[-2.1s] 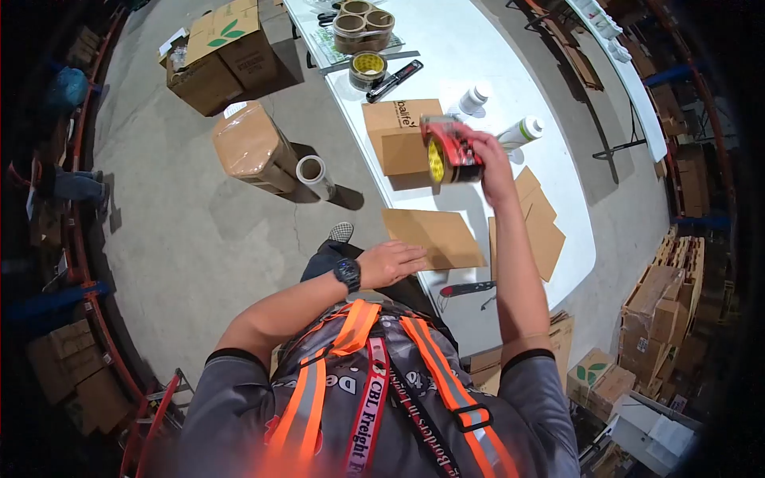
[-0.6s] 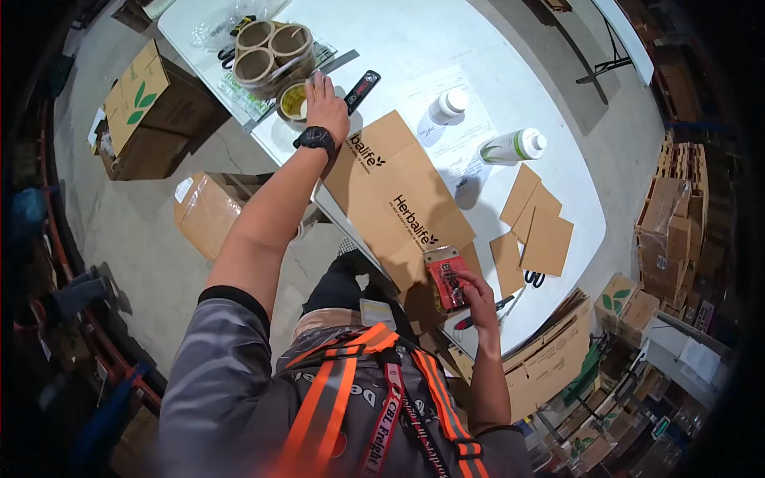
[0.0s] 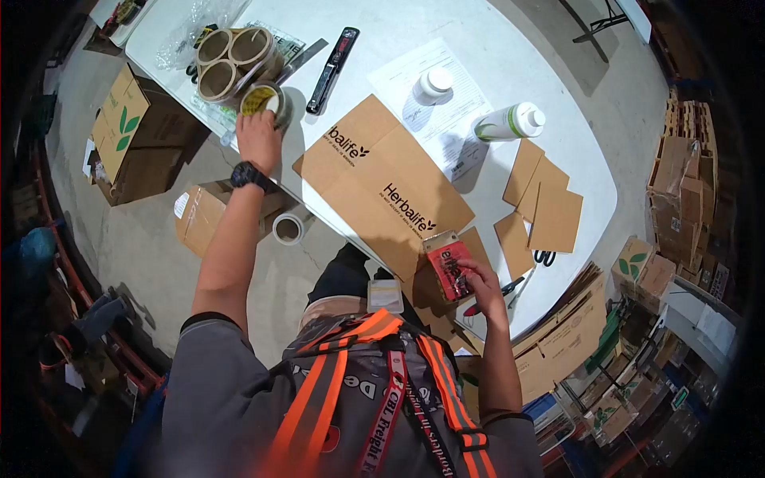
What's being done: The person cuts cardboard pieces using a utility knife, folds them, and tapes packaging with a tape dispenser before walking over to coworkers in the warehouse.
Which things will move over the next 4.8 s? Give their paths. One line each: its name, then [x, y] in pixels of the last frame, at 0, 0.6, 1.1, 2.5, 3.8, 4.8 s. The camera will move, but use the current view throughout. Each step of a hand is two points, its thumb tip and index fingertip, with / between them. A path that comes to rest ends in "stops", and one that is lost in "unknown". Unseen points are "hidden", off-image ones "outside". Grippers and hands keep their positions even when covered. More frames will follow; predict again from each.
red tape dispenser: [449, 266] [431, 247] [426, 238] [443, 245] [434, 242] [435, 250]
large Herbalife cardboard sheet: [380, 185] [361, 171] [364, 192] [369, 201] [376, 200] [378, 199]
small rectangular cardboard panel: [442, 287] [442, 287] [430, 294] [440, 270] [445, 280] [446, 267]
left hand: [278, 130]/[272, 119] [354, 185]/[341, 153] [416, 315]/[414, 290] [388, 271]/[394, 231] [430, 315]/[436, 292] [409, 284]/[383, 248]
right hand: [468, 276]/[458, 264] [448, 254]/[438, 245] [442, 245]/[430, 239] [475, 245]/[456, 237] [457, 237]/[447, 240] [478, 240]/[486, 225]

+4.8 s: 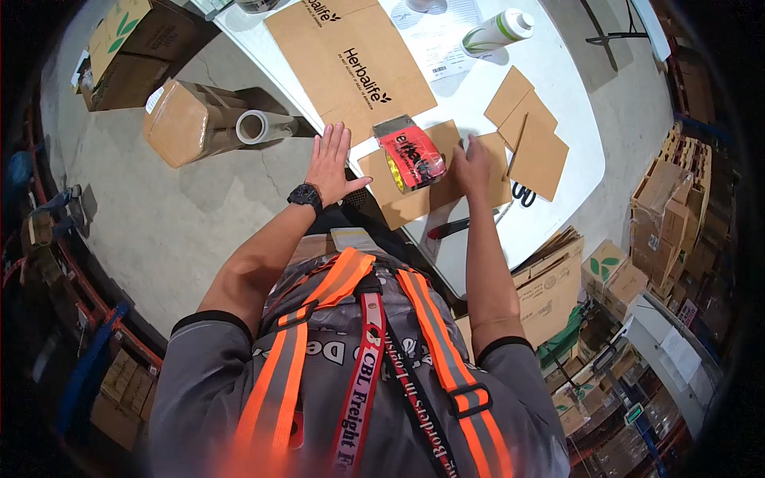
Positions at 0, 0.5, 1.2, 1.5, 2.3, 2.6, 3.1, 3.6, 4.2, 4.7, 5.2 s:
small rectangular cardboard panel: [412, 177] [401, 172] [401, 170] [401, 169] [401, 167] [400, 167] [400, 168] [400, 167] [410, 166] stops
left hand: [368, 179]/[345, 129] [363, 182]/[343, 127] [348, 169]/[344, 130] [347, 168]/[344, 129] [347, 165]/[344, 130] [347, 163]/[345, 129] [340, 156]/[344, 130] [376, 153]/[360, 105] unknown
right hand: [452, 146]/[464, 136] [425, 146]/[434, 125] [430, 117]/[439, 101] [430, 116]/[438, 100] [430, 114]/[437, 102] [430, 115]/[438, 103] [430, 115]/[439, 108] [434, 111]/[446, 106] [422, 153]/[413, 151] [427, 169]/[422, 169] [427, 170]/[423, 171]

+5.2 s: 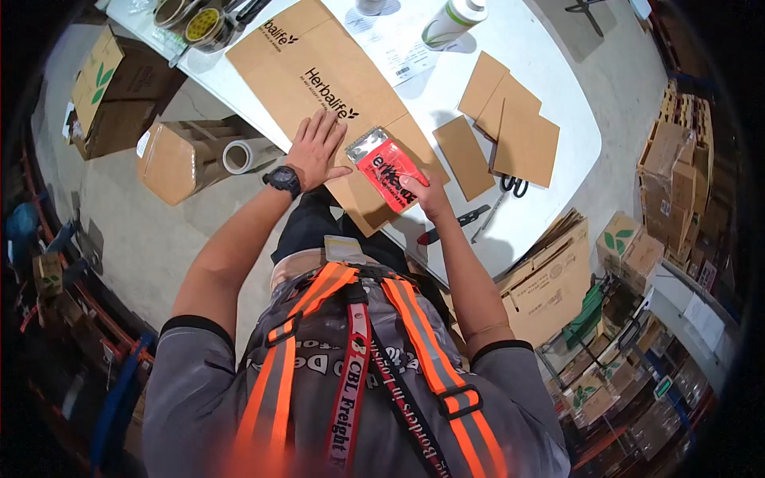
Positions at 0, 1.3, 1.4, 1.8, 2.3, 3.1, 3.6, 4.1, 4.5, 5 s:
right hand: [400, 180]/[399, 181] [409, 115]/[407, 113] [408, 119]/[406, 114] [421, 185]/[416, 185] [402, 204]/[425, 179] [399, 180]/[398, 175] [402, 178]/[400, 173] [402, 179]/[401, 175] stops

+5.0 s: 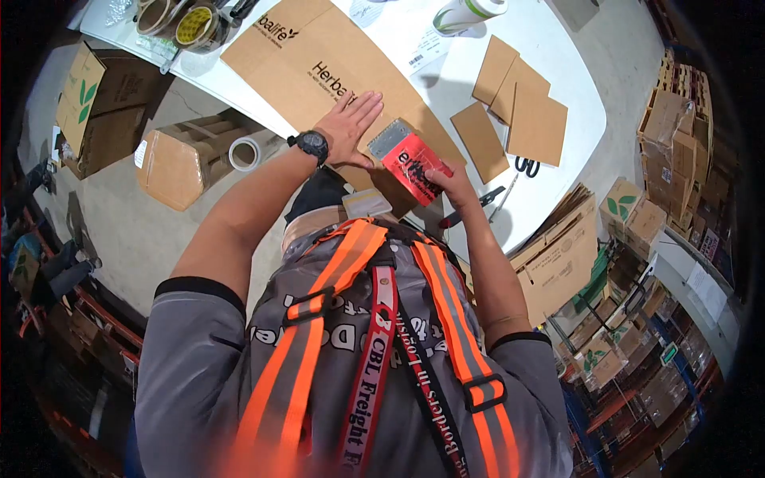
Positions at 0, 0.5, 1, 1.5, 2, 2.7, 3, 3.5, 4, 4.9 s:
red tape dispenser: [410, 161] [408, 164] [415, 172] [422, 172] [417, 173] [432, 193] [435, 193] [436, 186] hidden hidden
large Herbalife cardboard sheet: [322, 73] [321, 72] [321, 70] [325, 73] [315, 74] [322, 72] [314, 82] [298, 74] stops
right hand: [426, 173]/[423, 170] [425, 177]/[424, 174] [428, 174]/[429, 179] [433, 172]/[430, 169] [430, 171]/[427, 175] [445, 194]/[444, 200] [447, 193]/[448, 199] [458, 169]/[459, 168] [334, 226]/[337, 207] outside

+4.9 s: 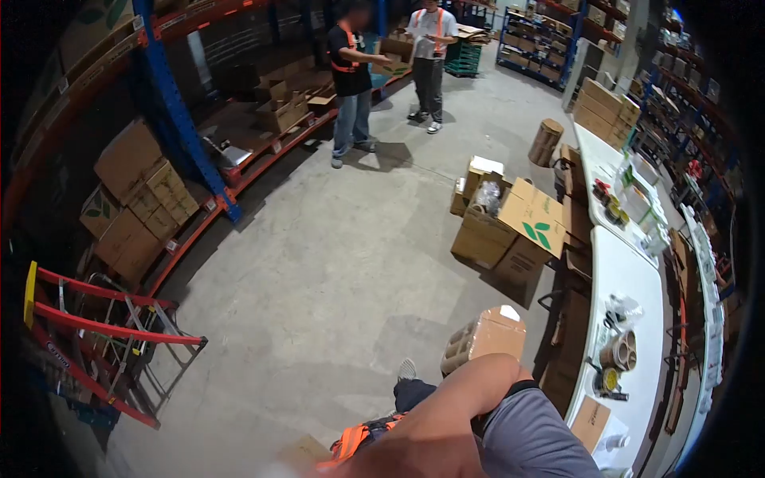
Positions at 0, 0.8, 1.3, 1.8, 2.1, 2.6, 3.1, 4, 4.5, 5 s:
left hand: [334, 439]/[333, 440] [283, 318]/[280, 323] [261, 224]/[258, 226] [301, 185]/[299, 187] [312, 170]/[310, 171] [338, 120]/[335, 122] [371, 121]/[369, 125] [402, 105]/[400, 106] [418, 95]/[415, 99] [425, 103]/[422, 108]
right hand: outside [291, 89]/[284, 80] [297, 49]/[284, 55] [328, 67]/[331, 71] [351, 107]/[352, 109] [422, 144]/[423, 148] [437, 117]/[439, 121] [444, 89]/[444, 92] [457, 95]/[458, 98] [452, 90]/[452, 94]

